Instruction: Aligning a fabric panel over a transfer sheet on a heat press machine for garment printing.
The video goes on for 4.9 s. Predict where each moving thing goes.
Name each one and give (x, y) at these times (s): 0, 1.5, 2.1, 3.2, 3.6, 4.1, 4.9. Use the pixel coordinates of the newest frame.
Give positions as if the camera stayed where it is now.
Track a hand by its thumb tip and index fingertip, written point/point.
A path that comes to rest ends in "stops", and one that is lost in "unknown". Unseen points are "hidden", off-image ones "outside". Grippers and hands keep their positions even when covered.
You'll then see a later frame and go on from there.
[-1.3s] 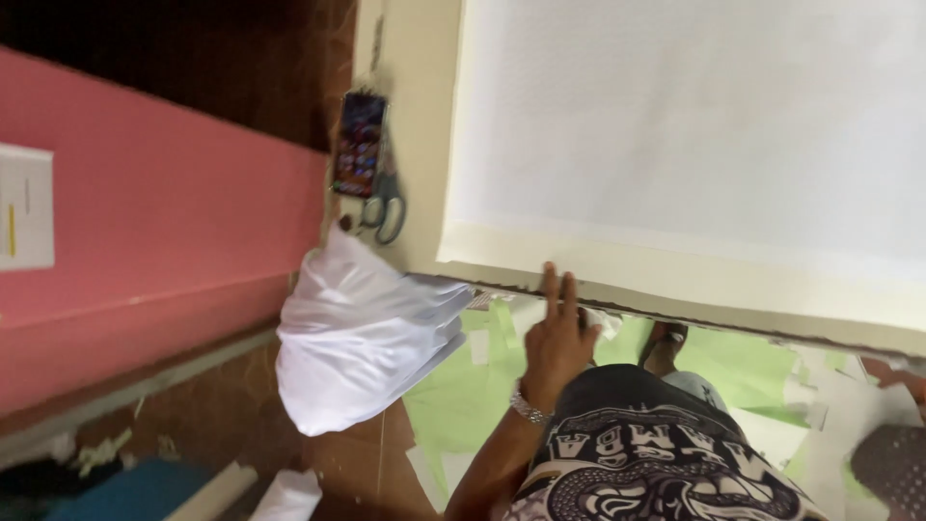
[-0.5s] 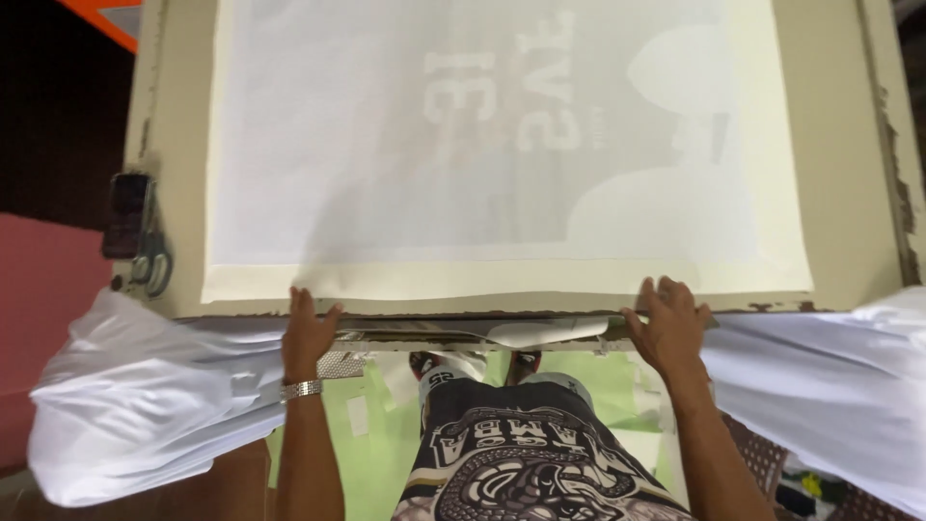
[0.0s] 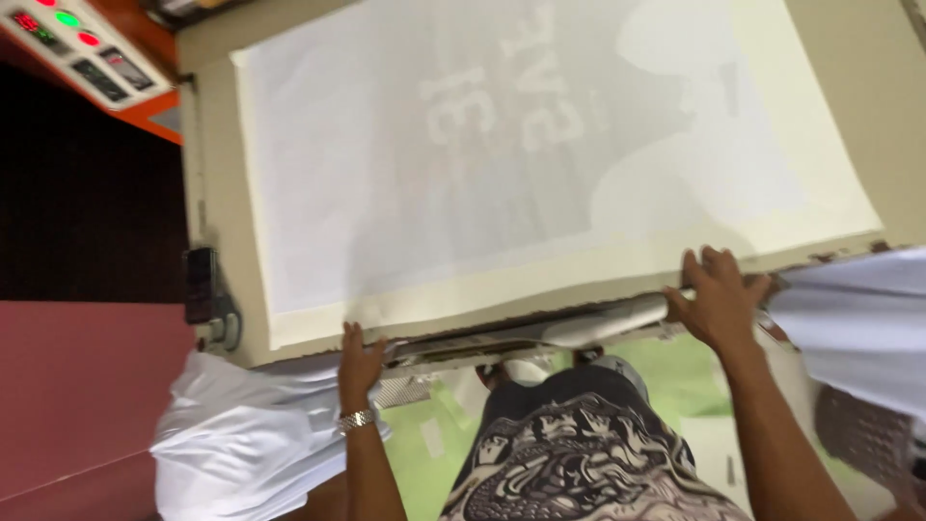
white fabric panel with transfer sheet: (521, 137) (467, 115) (452, 100) (454, 91) stops
left hand: (387, 335)/(356, 322) (372, 307)/(346, 304) (353, 277)/(334, 277) (356, 271)/(333, 267) stops
right hand: (665, 291)/(683, 258) (648, 248)/(660, 233) (619, 230)/(634, 210) (621, 213)/(632, 197) (624, 212)/(630, 206) (622, 208)/(632, 197) (621, 204)/(630, 195)

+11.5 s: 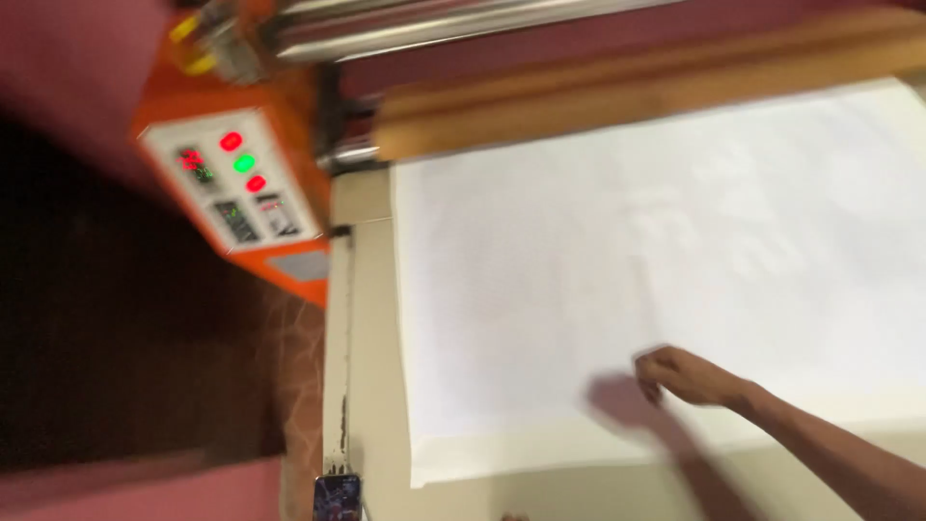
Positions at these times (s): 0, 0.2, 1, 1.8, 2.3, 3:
right hand: (633, 368)/(646, 398) outside outside outside outside outside

